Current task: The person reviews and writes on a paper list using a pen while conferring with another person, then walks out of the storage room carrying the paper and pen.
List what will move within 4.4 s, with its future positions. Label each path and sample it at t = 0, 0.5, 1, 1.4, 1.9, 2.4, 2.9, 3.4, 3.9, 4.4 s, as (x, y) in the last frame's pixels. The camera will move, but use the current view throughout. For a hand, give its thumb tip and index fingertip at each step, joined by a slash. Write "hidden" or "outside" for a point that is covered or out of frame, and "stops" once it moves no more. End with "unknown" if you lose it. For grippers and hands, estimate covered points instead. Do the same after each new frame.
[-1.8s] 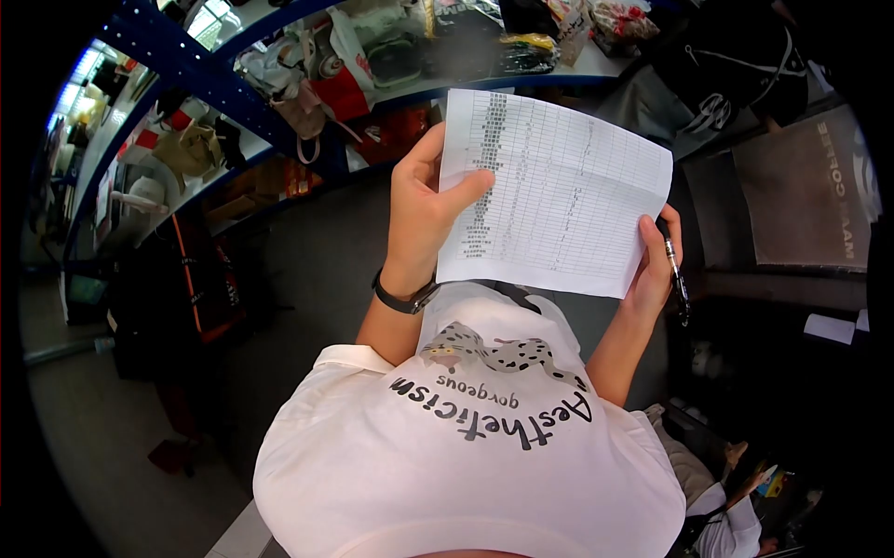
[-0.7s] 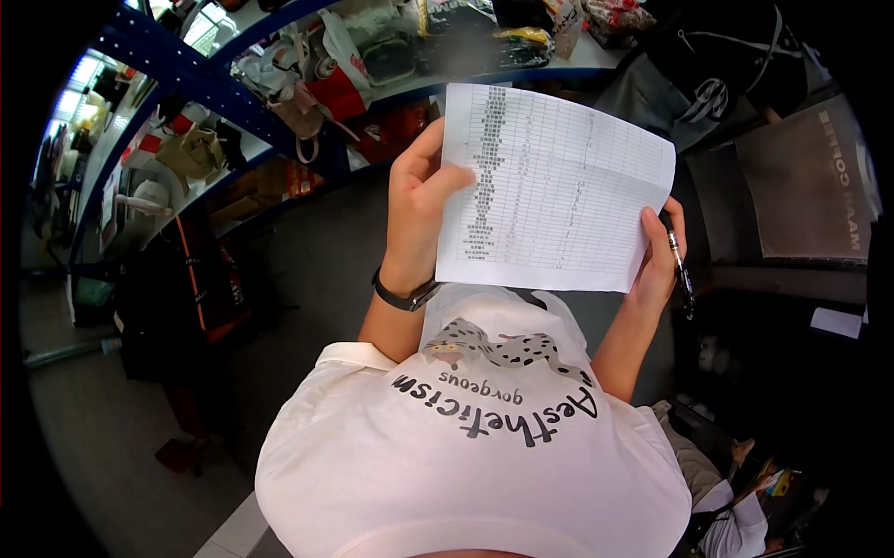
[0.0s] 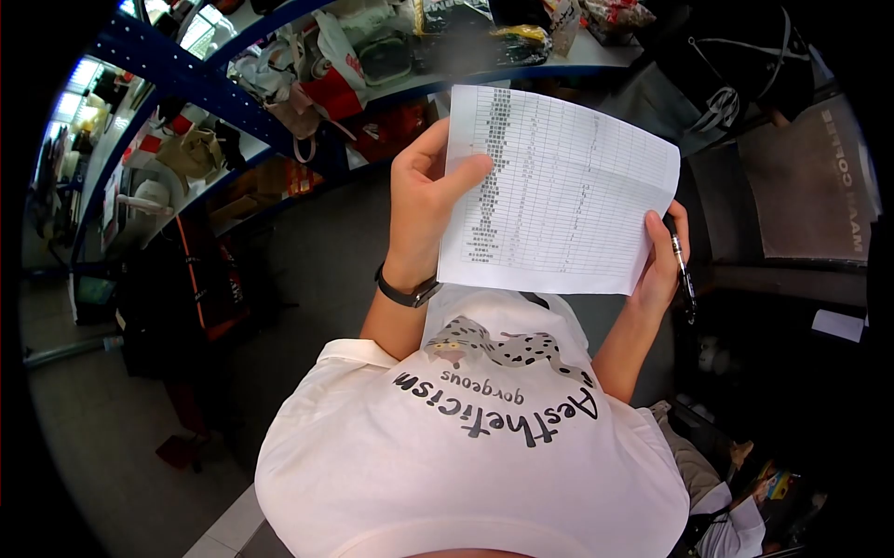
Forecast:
printed paper list: (556, 193) (557, 190) (555, 184) (552, 169) (538, 178) (550, 164) (556, 182) (560, 193) (562, 193) (560, 184)
black pen: (682, 266) (683, 263) (685, 242) (686, 209) (675, 202) (678, 187) (683, 203) stops
left hand: (490, 165)/(488, 124) (491, 162)/(488, 124) (478, 142)/(481, 121) (464, 122)/(468, 117) (440, 143)/(450, 144) (461, 122)/(465, 128) (472, 146)/(472, 146) (486, 164)/(478, 153) (494, 179)/(482, 152) (500, 184)/(469, 139)
right hand: (655, 211)/(653, 198) (653, 208)/(651, 196) (651, 192)/(647, 179) (644, 165)/(638, 153) (631, 163)/(627, 149) (637, 152)/(630, 138) (645, 167)/(637, 152) stops

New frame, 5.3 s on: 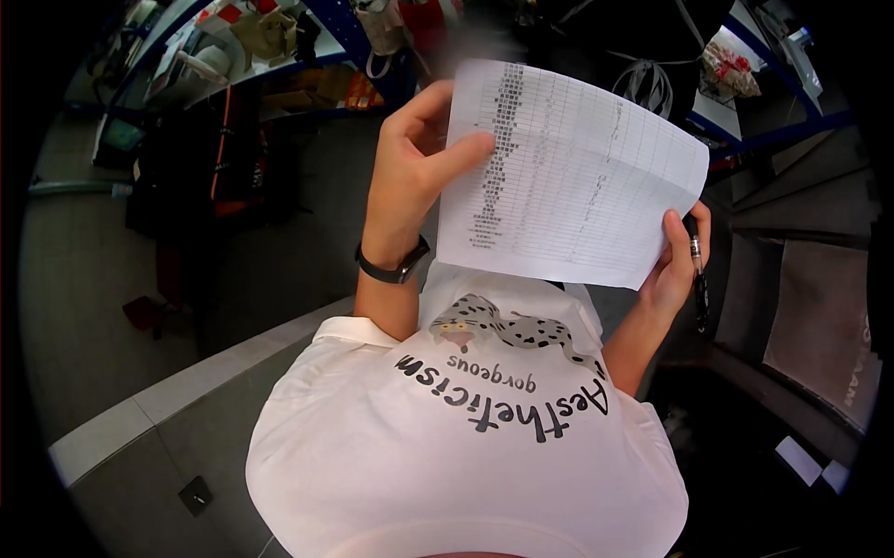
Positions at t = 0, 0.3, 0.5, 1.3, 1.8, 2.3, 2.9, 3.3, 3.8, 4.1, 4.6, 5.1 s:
printed paper list: (567, 174) (568, 175) (565, 176) (560, 176) (550, 163) (552, 164) (556, 161) (558, 183) (556, 191) (537, 177) (546, 162) (552, 146)
black pen: (698, 272) (699, 274) (696, 274) (694, 270) (689, 258) (688, 260) (690, 254) (694, 250) (703, 247) (704, 239) (710, 247) (713, 240)
left hand: (494, 144)/(491, 98) (490, 132)/(490, 100) (484, 126)/(487, 105) (474, 113)/(479, 101) (465, 100)/(470, 89) (467, 100)/(471, 88) (473, 108)/(478, 87) (474, 141)/(474, 113) (429, 142)/(429, 147) (405, 138)/(422, 130) (408, 139)/(428, 120) (455, 149)/(446, 121)
right hand: (673, 215)/(676, 198) (673, 217)/(676, 198) (670, 216)/(675, 199) (666, 213)/(668, 195) (660, 202)/(661, 185) (661, 204)/(663, 187) (662, 201)/(661, 184) (658, 200)/(659, 184) (661, 190)/(659, 175) (661, 185)/(657, 173) (670, 180)/(655, 186) (671, 173)/(659, 180)

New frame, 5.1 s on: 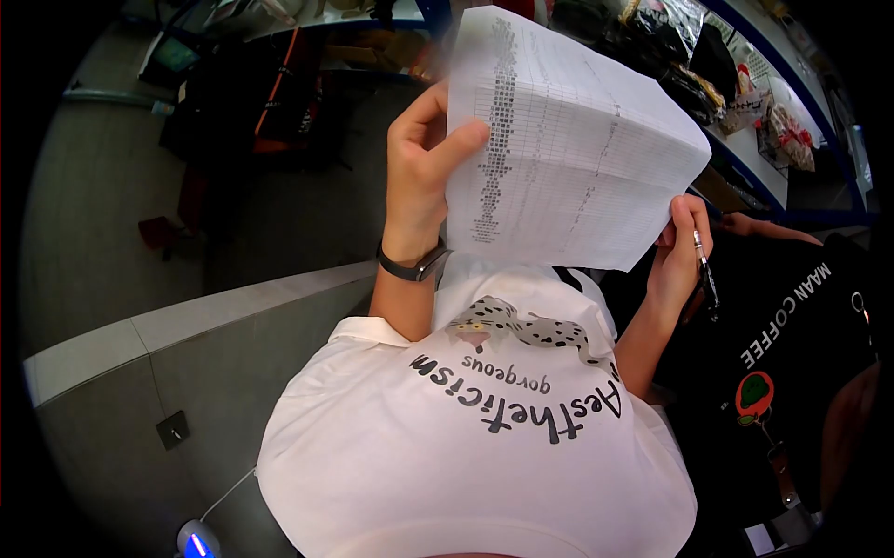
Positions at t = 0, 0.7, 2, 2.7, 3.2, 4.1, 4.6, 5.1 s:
left hand: (486, 129)/(484, 107) (494, 145)/(498, 105) (497, 150)/(501, 119) (487, 125)/(507, 113) (479, 113)/(508, 109) (496, 132)/(524, 105) (496, 133)/(527, 103) (488, 131)/(520, 100)

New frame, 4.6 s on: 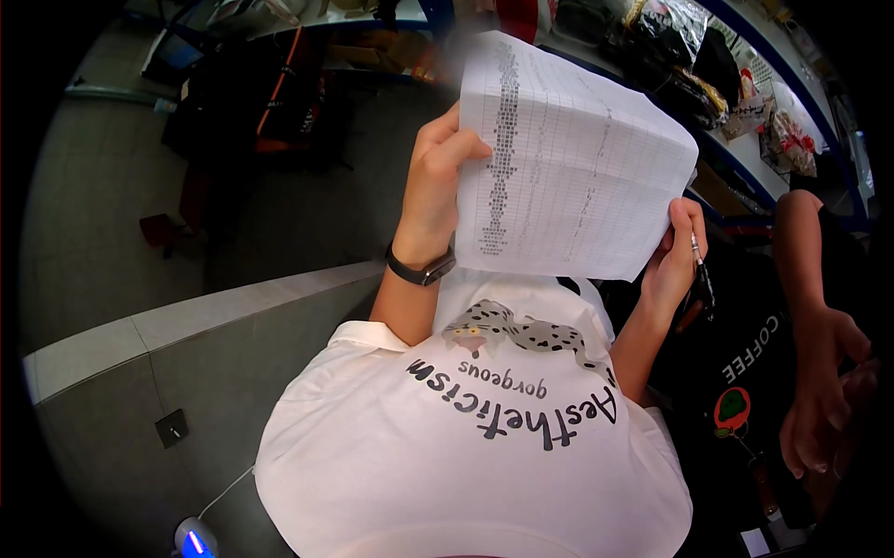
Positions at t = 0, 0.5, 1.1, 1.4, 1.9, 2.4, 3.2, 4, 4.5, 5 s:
printed paper list: (570, 163) (566, 160) (564, 180) (559, 170) (557, 158) (558, 145) (552, 149) (554, 158) (555, 160) (545, 154)
black pen: (701, 268) (700, 267) (697, 261) (692, 249) (688, 231) (704, 241) (695, 246) (691, 245) (692, 248) (675, 242)
left hand: (481, 146)/(512, 115) (473, 144)/(506, 112) (487, 143)/(498, 99) (486, 144)/(482, 86) (499, 149)/(474, 73) (491, 134)/(481, 67) (486, 130)/(474, 72) (514, 148)/(487, 81) (513, 147)/(483, 78) (509, 140)/(477, 80)
right hand: (679, 201)/(664, 207) (677, 199)/(664, 204) (678, 192)/(663, 195) (672, 183)/(657, 187) (664, 169)/(661, 160) (645, 167)/(593, 130) (641, 170)/(594, 136) (650, 172)/(596, 143) (650, 169)/(595, 142) (650, 177)/(590, 132)

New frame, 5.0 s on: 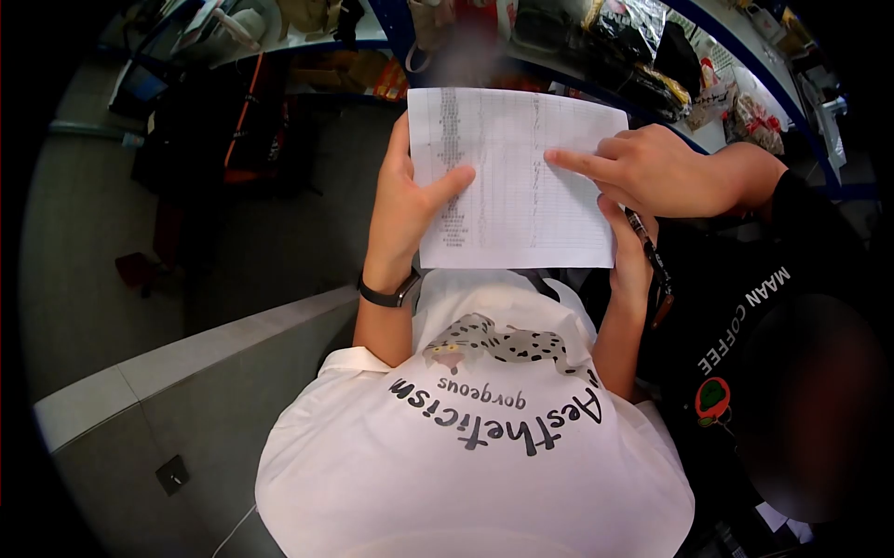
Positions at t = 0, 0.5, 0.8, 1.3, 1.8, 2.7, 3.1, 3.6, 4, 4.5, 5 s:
printed paper list: (515, 179) (508, 182) (505, 183) (500, 185) (498, 182) (492, 180) (510, 165) (514, 161) (513, 163) (518, 164) (511, 168)
black pen: (650, 251) (643, 253) (639, 251) (635, 253) (632, 248) (616, 248) (469, 254) (472, 245) stops
left hand: (478, 169)/(442, 108) (474, 173)/(440, 115) (462, 176)/(433, 118) (459, 177)/(430, 119) (460, 175)/(430, 117) (444, 173)/(418, 120) (469, 169)/(444, 107) stops
right hand: (621, 189)/(559, 152) (603, 181)/(548, 151) (591, 182)/(541, 158) (588, 188)/(539, 163) (589, 186)/(538, 159) (589, 195)/(603, 186) (466, 250)/(461, 216) (467, 246)/(471, 206) (465, 239)/(470, 201) (466, 237)/(473, 199) (464, 242)/(467, 204)

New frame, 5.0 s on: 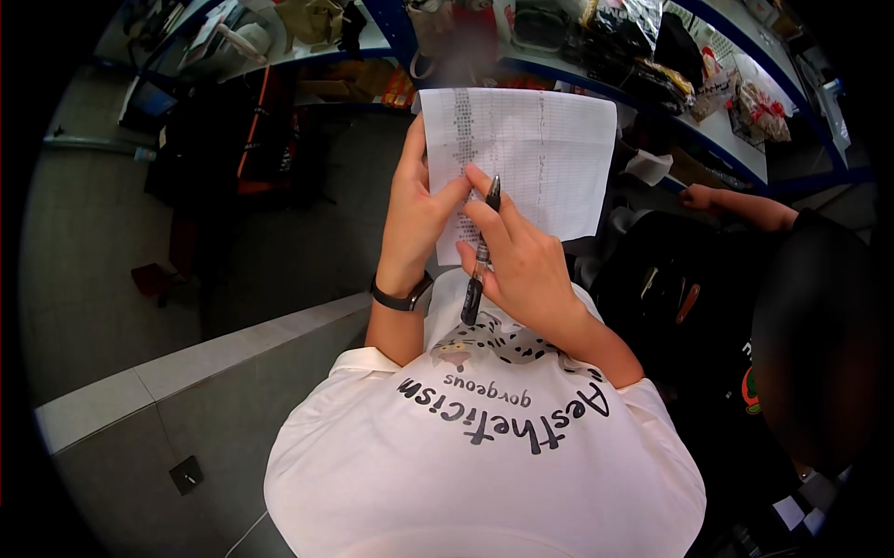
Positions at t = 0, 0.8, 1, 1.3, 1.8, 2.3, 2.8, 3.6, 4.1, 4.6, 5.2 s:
printed paper list: (518, 167) (501, 171) (514, 186) (542, 193) (593, 130) (573, 164) (551, 185) (459, 179) (505, 160) (521, 136) (530, 137)
black pen: (482, 251) (627, 199) (667, 223) (669, 218) (631, 222) (624, 213) (615, 192) (709, 198) (661, 161) (681, 166) (673, 167)
left hand: (476, 171)/(445, 108) (445, 185)/(415, 110) (451, 192)/(427, 109) (476, 217)/(473, 130) (577, 191)/(568, 163) (563, 195)/(556, 181) (507, 141)/(502, 145) (239, 105)/(288, 71) (449, 84)/(499, 77) (375, 97)/(425, 74) (471, 134)/(432, 84)
right hand: (475, 247)/(475, 207) (605, 172)/(628, 151) (630, 167)/(606, 163) (631, 166)/(622, 156) (593, 165)/(586, 151) (570, 179)/(586, 146) (596, 162)/(604, 155) (673, 162)/(680, 130) (610, 114)/(623, 105) (635, 125)/(647, 114) (635, 126)/(640, 118)

